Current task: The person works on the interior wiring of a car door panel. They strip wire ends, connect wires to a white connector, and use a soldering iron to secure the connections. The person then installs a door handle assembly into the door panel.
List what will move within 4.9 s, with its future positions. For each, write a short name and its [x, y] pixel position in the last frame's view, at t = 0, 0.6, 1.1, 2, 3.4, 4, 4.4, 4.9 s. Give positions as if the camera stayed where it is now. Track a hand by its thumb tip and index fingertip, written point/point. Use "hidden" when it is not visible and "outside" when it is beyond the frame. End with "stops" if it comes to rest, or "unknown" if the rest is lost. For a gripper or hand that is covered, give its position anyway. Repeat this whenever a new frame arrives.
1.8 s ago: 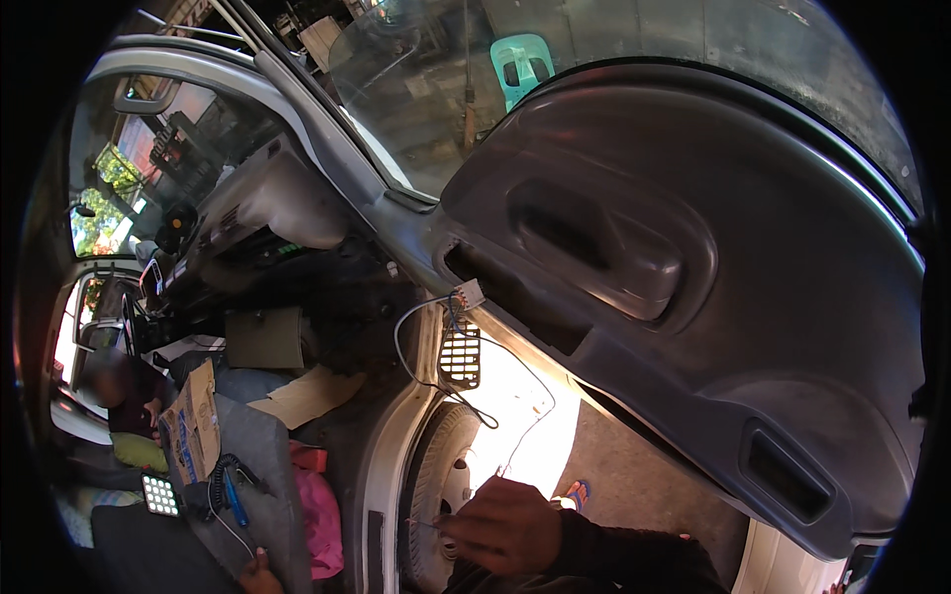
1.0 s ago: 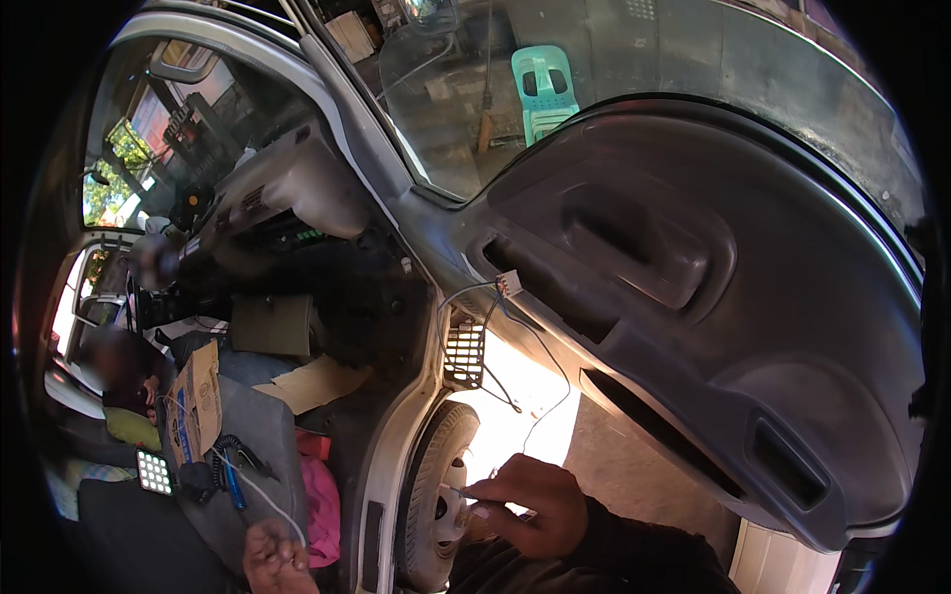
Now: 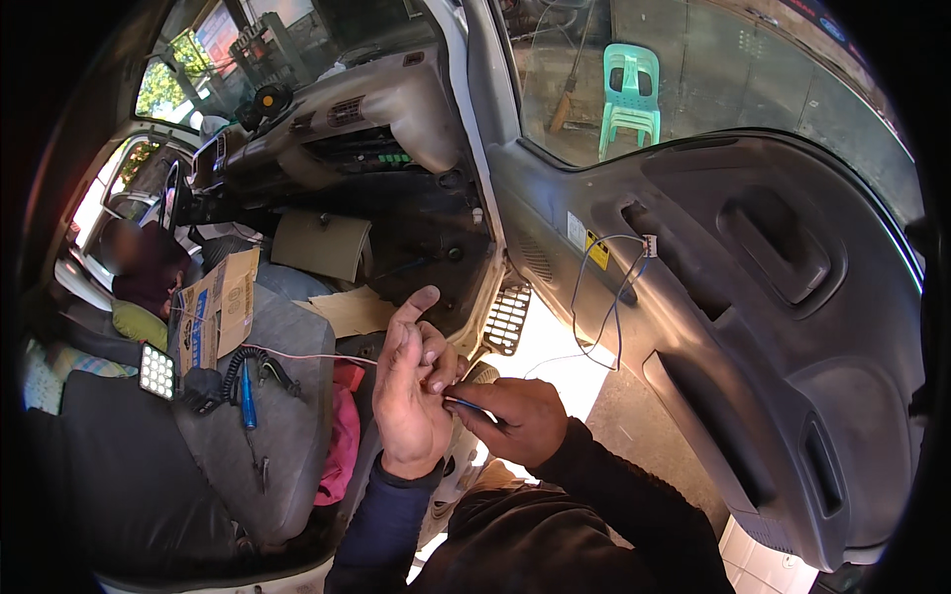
pink wire: [319, 356] [329, 348] [339, 353] [336, 359] [354, 362] [388, 309] [400, 275] [422, 288]
blue jumper wire: [473, 407] [467, 373] [498, 365] [649, 374] [669, 374] [687, 350] [650, 375] [671, 328]
left hand: [400, 327]/[435, 295] [374, 336]/[401, 298] [436, 355]/[441, 351] [499, 374]/[493, 367] [481, 389]/[470, 381] [508, 321]/[502, 310] [573, 279]/[567, 272] [600, 301]/[595, 290]
right hand: [459, 415]/[450, 391] [455, 388]/[452, 360] [499, 384]/[492, 351] [544, 387]/[546, 381] [540, 407]/[556, 406] [607, 427]/[617, 405] [638, 368]/[655, 331] [657, 318]/[663, 280]

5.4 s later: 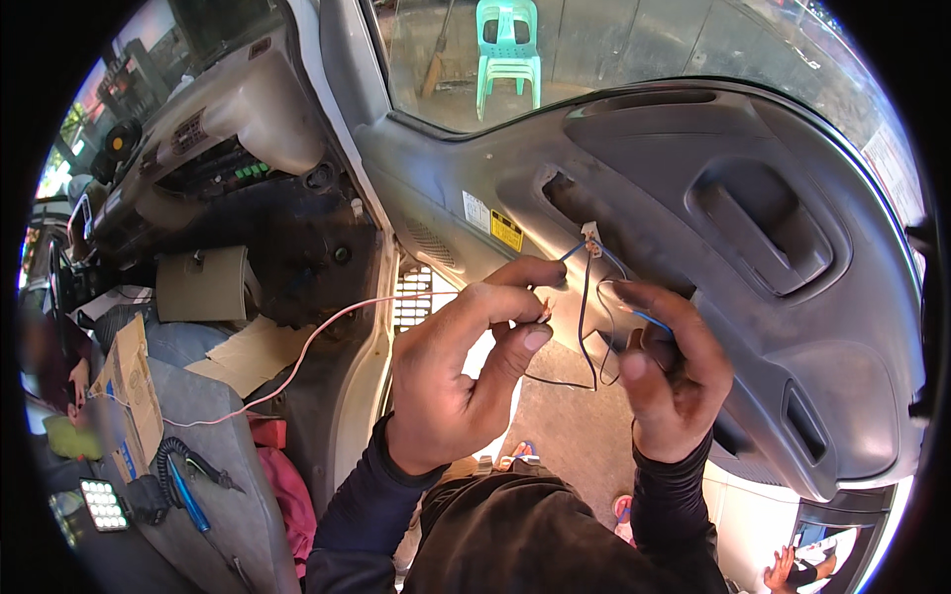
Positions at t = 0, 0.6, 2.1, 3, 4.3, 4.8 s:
pink wire: [299, 364] [296, 371] [280, 379] [283, 372] [286, 386] [288, 382]
blue jumper wire: [651, 319] [630, 325] [625, 323] [628, 355] [626, 371] [651, 329]
left hand: [545, 332]/[527, 317] [548, 340]/[535, 319] [550, 346]/[539, 323] [547, 345]/[538, 323] [539, 350]/[529, 333] [506, 313]/[506, 292]
right hand: [625, 349]/[628, 295] [637, 337]/[648, 318] [602, 338]/[615, 323] [599, 338]/[612, 328] [590, 354]/[603, 341] [663, 287]/[659, 275]

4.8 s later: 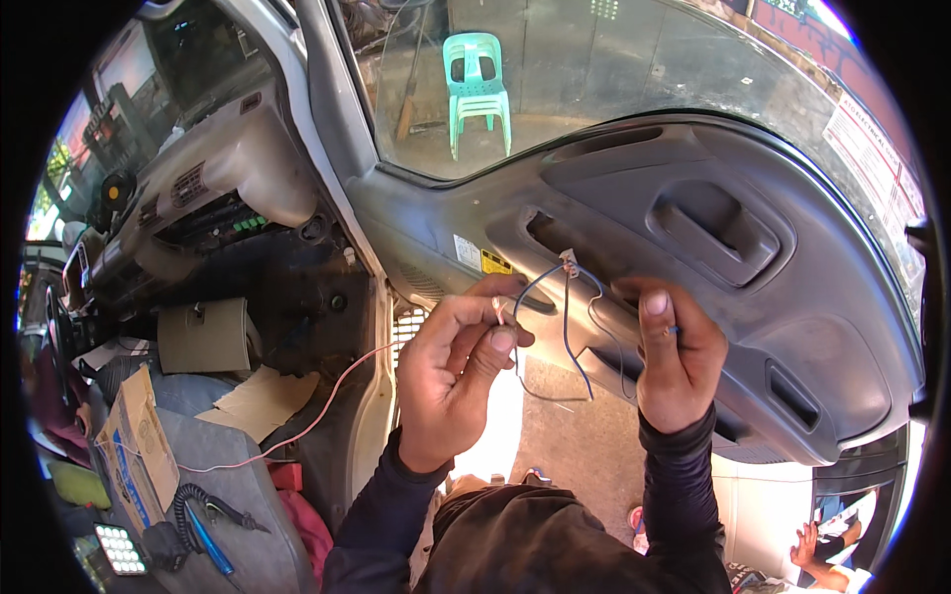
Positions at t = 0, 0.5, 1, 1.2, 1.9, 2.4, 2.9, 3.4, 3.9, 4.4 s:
pink wire: [322, 413] [312, 414] [318, 401] [331, 400] [320, 397] [312, 404] [265, 442] [235, 371] [187, 441] [214, 512]
blue jumper wire: [632, 334] [626, 270] [647, 270] [699, 339] [610, 347] [593, 354] [547, 422] [314, 324] hidden hidden
gray-blue jumper wire: [550, 398] [550, 398] [550, 398] [550, 398] [500, 370] [486, 378] [502, 441] hidden hidden hidden
left hand: [508, 336]/[506, 319] [467, 278]/[463, 276] [569, 268]/[580, 240] [569, 273]/[577, 252] [558, 277]/[571, 262] [561, 282]/[569, 267] [556, 273]/[564, 245] [209, 406]/[213, 394] [185, 588]/[188, 590] outside
right hand: [636, 298]/[633, 288] [597, 270]/[600, 268] [620, 271]/[624, 273] [640, 322]/[655, 314] [563, 306]/[548, 330] [564, 306]/[541, 327] [510, 404]/[509, 414] [305, 332]/[313, 331] [277, 311]/[293, 305] [324, 314]/[324, 300]

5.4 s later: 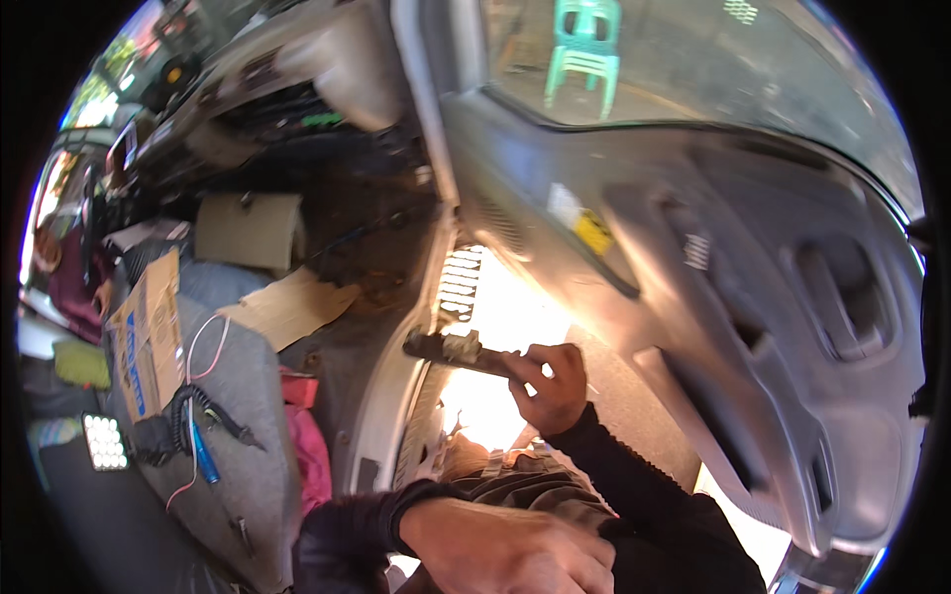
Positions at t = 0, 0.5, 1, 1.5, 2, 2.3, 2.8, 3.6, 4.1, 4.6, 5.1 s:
white wiring connector: [695, 251] [695, 251] [695, 251] [695, 251] [714, 284] [714, 281] [717, 307] hidden hidden hidden [633, 199]
black window switch panel: [464, 353] [592, 413] [655, 350] [727, 387] [786, 380] [718, 299] [699, 292] [671, 269] [681, 250] [614, 83] [632, 163]
left hand: outside outside [565, 381]/[586, 310] [605, 364]/[639, 300] [689, 294]/[726, 276] [698, 300]/[723, 263] [700, 318]/[727, 291] [697, 321]/[740, 225] [698, 335]/[748, 237] [603, 217]/[633, 190] [559, 229]/[512, 176]
right hand: [516, 374]/[506, 357] [607, 425]/[609, 409] [653, 408]/[671, 378] [632, 425]/[686, 367] [691, 422]/[752, 381] [728, 401]/[771, 325] [724, 388]/[758, 302] [720, 368]/[750, 298] [728, 358]/[752, 271] [672, 316]/[709, 255] [585, 270]/[598, 227]

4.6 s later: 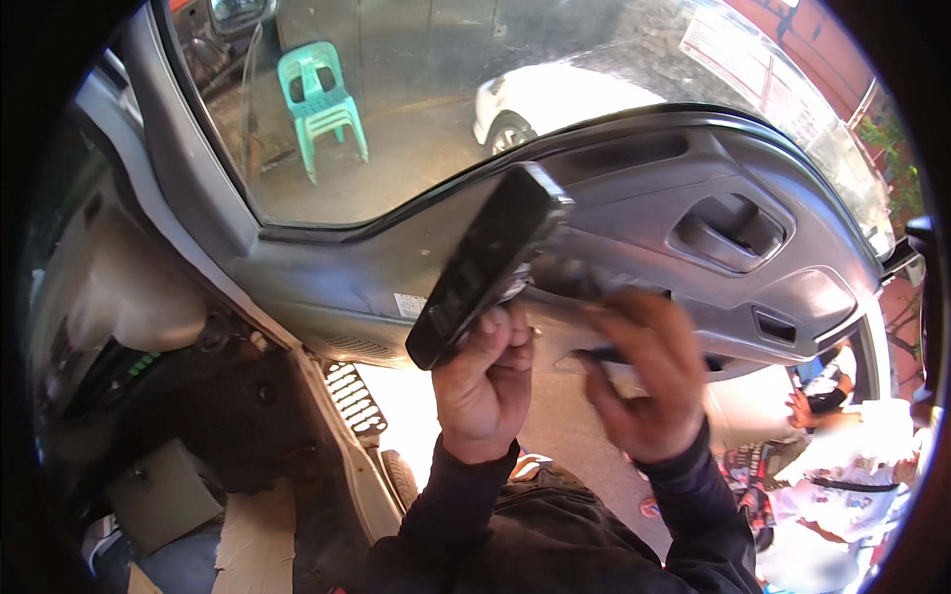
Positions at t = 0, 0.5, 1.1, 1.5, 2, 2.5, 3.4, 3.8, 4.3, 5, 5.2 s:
white wiring connector: hidden [492, 287] hidden hidden hidden hidden hidden hidden hidden [524, 263] hidden
black window switch panel: [487, 267] [453, 284] [464, 298] stops
black test probe with coiled cord: hidden hidden outside outside outside outside outside outside outside [449, 497] [403, 458]
left hand: [483, 329]/[487, 275] [454, 371]/[371, 349] [368, 516]/[297, 499] outside outside unknown
right hand: [593, 357]/[601, 295] [486, 366]/[473, 326] [417, 485]/[406, 482] outside outside outside outside outside outside [427, 511]/[415, 506] [410, 447]/[405, 443]

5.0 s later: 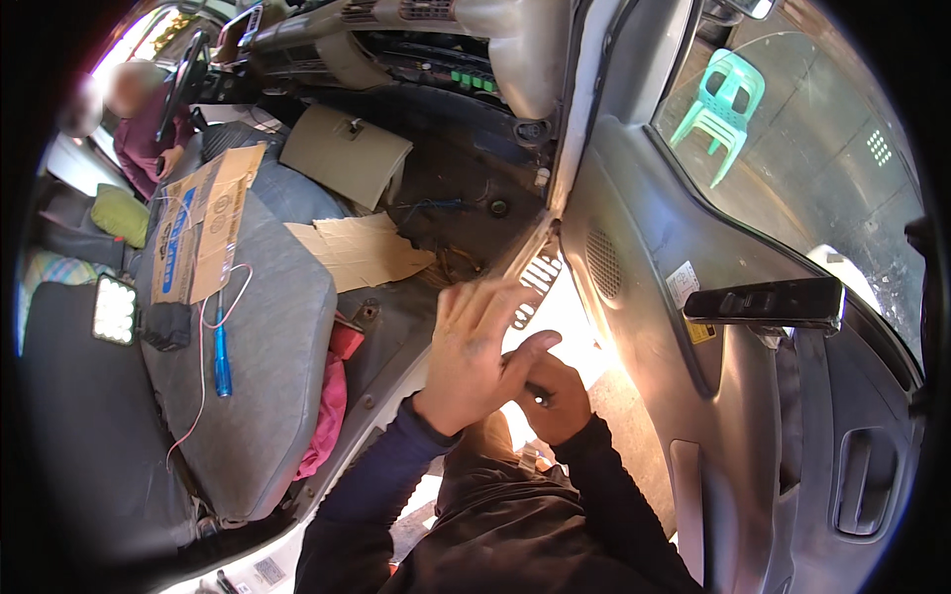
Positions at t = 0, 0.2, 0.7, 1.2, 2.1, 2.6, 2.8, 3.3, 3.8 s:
white wiring connector: [783, 337] hidden hidden hidden hidden hidden hidden hidden [764, 317]
black window switch panel: [765, 304] [765, 304] [765, 304] [765, 304] [765, 304] [765, 304] [765, 304] [765, 304] [743, 266]
black test probe with coiled cord: [538, 395] [539, 343] [559, 274] [545, 332] [561, 321] [562, 324] [567, 338] [597, 416] [606, 430]
left hand: [531, 316]/[515, 296] [510, 272]/[522, 287] [543, 241]/[554, 249] [527, 181]/[535, 188] [531, 169]/[532, 177] [536, 168]/[533, 176] [534, 179]/[527, 180] [564, 290]/[557, 269] [759, 321]/[752, 282]
right hand: [506, 383]/[505, 370] [550, 345]/[551, 340] [569, 289]/[571, 280] [573, 361]/[575, 354] [582, 348]/[591, 349] [576, 382]/[594, 359] [587, 399]/[594, 386] [613, 436]/[622, 419] [645, 405]/[676, 399]

